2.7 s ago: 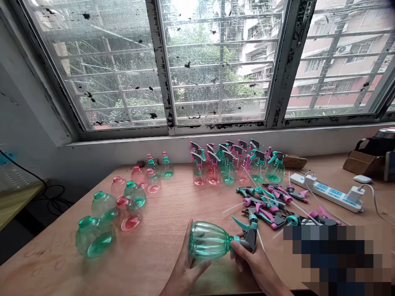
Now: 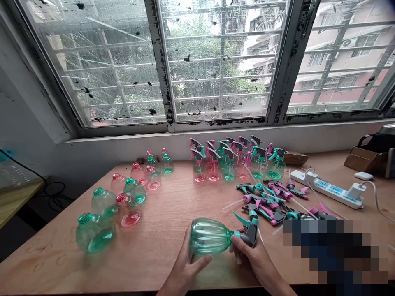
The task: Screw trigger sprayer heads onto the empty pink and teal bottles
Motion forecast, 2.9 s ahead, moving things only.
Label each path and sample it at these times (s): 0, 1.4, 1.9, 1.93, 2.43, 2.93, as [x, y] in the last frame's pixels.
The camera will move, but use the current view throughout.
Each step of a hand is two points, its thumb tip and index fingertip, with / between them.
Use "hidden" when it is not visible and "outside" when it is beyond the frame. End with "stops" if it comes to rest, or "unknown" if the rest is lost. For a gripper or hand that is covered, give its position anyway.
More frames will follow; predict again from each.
teal spray bottle with teal and grey trigger head: [215, 237] [215, 238] [217, 237] [218, 237] [220, 237] [214, 247]
left hand: [208, 253]/[194, 218] [209, 256]/[192, 218] [209, 255]/[194, 220] [209, 257]/[194, 221] [197, 268]/[190, 228] [190, 269]/[188, 225]
right hand: [232, 234]/[237, 234] [232, 238]/[234, 238] [234, 233]/[239, 244] [234, 234]/[239, 246] [237, 246]/[239, 250] [233, 254]/[232, 256]

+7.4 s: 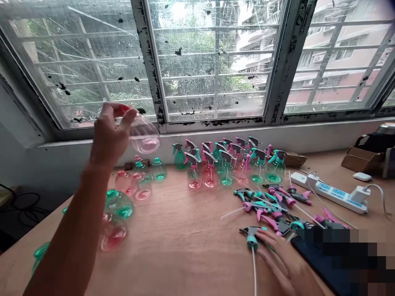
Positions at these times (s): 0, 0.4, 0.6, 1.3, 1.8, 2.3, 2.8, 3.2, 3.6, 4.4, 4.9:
clear pink bottle: [141, 133] [184, 274] [186, 265] [191, 255] [192, 251] [190, 248] [199, 250] [207, 261] [218, 275] [240, 264] [259, 259]
pink and grey trigger sprayer head: [277, 225] [277, 225] [277, 224] [298, 261] outside outside [247, 235] [253, 241] [270, 273] [286, 257] [302, 252]
left hand: [137, 116]/[130, 112] [184, 260]/[184, 243] [186, 262]/[185, 245] [198, 269]/[182, 238] [193, 261]/[181, 233] [187, 260]/[184, 233] [191, 266]/[196, 238] [203, 276]/[205, 246] outside/[207, 249] [244, 294]/[222, 238] [269, 291]/[239, 231]
right hand: [262, 257]/[254, 240] [273, 230]/[276, 218] [275, 224]/[276, 219] [294, 276]/[274, 239] outside/[263, 268] [297, 294]/[246, 279] [268, 235]/[241, 235] [268, 245]/[248, 246] [261, 280]/[252, 264] [271, 251]/[269, 241] [285, 238]/[291, 246]

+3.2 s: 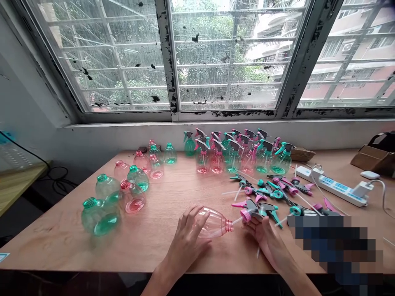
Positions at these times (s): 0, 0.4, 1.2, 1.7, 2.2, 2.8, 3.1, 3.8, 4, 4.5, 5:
clear pink bottle: [211, 224] [220, 233] [238, 229] [255, 227] [248, 222] [252, 225] [254, 226] [250, 228] [234, 228] [219, 232] [221, 236]
pink and grey trigger sprayer head: [252, 210] [263, 232] [278, 225] [293, 224] [286, 222] [292, 228] [294, 225] [292, 227] [276, 226] [264, 231] [264, 231]
left hand: [207, 235]/[210, 212] [226, 256]/[213, 213] [240, 249]/[225, 209] [261, 249]/[240, 205] [250, 241]/[231, 201] [260, 245]/[234, 202] [258, 246]/[238, 204] [254, 247]/[232, 206] [240, 247]/[214, 205] [220, 253]/[207, 210] [219, 248]/[203, 210]
right hand: [264, 215]/[246, 216] [255, 239]/[249, 229] [266, 222]/[265, 216] [280, 215]/[284, 222] [271, 216]/[277, 229] [274, 228]/[273, 220] [276, 225]/[274, 217] [274, 227]/[271, 220] [260, 229]/[259, 215] [247, 236]/[244, 228] [246, 235]/[246, 234]

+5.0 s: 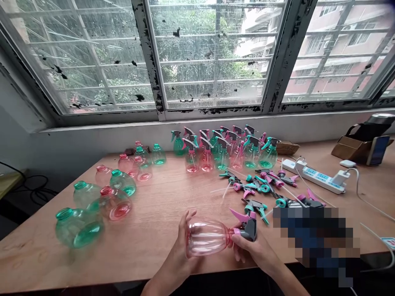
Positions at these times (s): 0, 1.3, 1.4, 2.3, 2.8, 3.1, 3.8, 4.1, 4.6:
left hand: [206, 250]/[190, 212] [205, 254]/[194, 210] [206, 258]/[190, 209] [206, 256]/[190, 208] [204, 252]/[189, 209] [201, 254]/[194, 211] [204, 262]/[191, 211] [204, 261]/[194, 213] [204, 255]/[194, 212]

